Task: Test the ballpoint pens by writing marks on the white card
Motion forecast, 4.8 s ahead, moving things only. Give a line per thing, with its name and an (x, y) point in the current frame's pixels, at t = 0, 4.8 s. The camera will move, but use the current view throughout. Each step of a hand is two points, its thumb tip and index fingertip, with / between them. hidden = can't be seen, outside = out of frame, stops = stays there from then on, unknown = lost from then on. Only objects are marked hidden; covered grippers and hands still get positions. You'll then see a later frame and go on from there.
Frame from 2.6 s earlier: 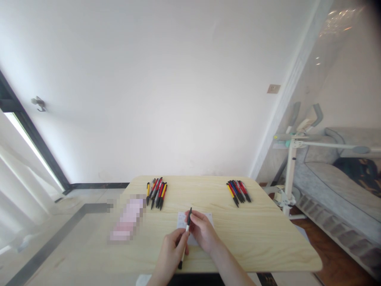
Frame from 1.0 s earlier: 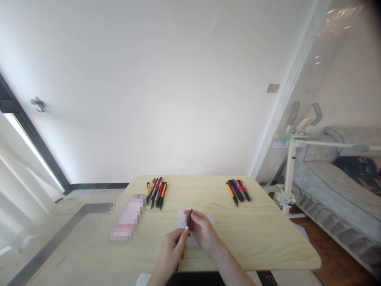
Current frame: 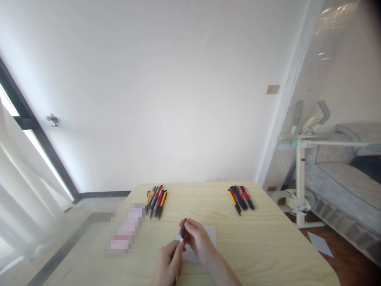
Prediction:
white ballpoint pen with black grip: (181, 245) (188, 241)
right hand: (185, 225)/(181, 228) (192, 219)/(185, 221)

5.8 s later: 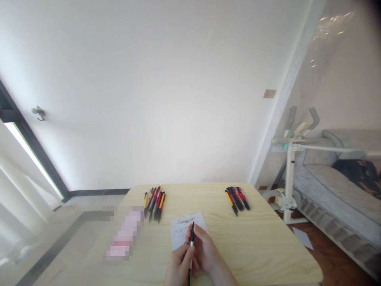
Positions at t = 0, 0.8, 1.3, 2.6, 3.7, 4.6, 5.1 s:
left hand: (195, 247)/(197, 263) (195, 247)/(199, 262) (195, 248)/(199, 264) (195, 248)/(197, 269) (196, 247)/(198, 271) (198, 248)/(199, 269) (187, 247)/(189, 259)

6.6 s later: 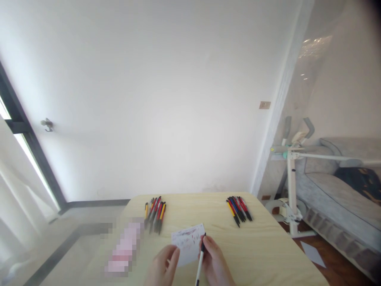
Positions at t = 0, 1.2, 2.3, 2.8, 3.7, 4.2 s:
white ballpoint pen with black grip: (201, 261) (180, 265) (181, 261) (181, 261) stops
left hand: (177, 249)/(179, 253) (185, 252)/(187, 269) (181, 250)/(181, 279) (181, 251)/(183, 274) stops
right hand: (206, 240)/(203, 242) (197, 264)/(194, 259) (198, 260)/(197, 272) (199, 257)/(204, 276) (200, 255)/(203, 275) (202, 253)/(204, 272)

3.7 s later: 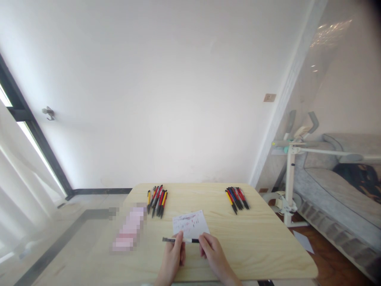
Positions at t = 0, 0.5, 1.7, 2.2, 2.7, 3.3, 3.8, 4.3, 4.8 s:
right hand: (200, 236)/(202, 252) (201, 234)/(203, 250) (199, 236)/(205, 253) (200, 235)/(204, 252) (201, 234)/(204, 251) (200, 236)/(204, 253) (200, 236)/(204, 254) (200, 236)/(202, 254) (198, 243)/(193, 238)

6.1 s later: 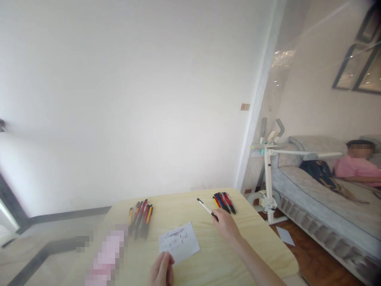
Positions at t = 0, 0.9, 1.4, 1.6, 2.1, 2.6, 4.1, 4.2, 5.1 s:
white ballpoint pen with black grip: (207, 209) (214, 207) (215, 206) (215, 206) (214, 206) (215, 206) (206, 210) stops
right hand: (215, 216)/(212, 217) (218, 212)/(215, 210) (217, 212)/(216, 212) (217, 213)/(216, 213) (218, 213)/(217, 212) (218, 213)/(217, 210) (145, 222)/(150, 228) stops

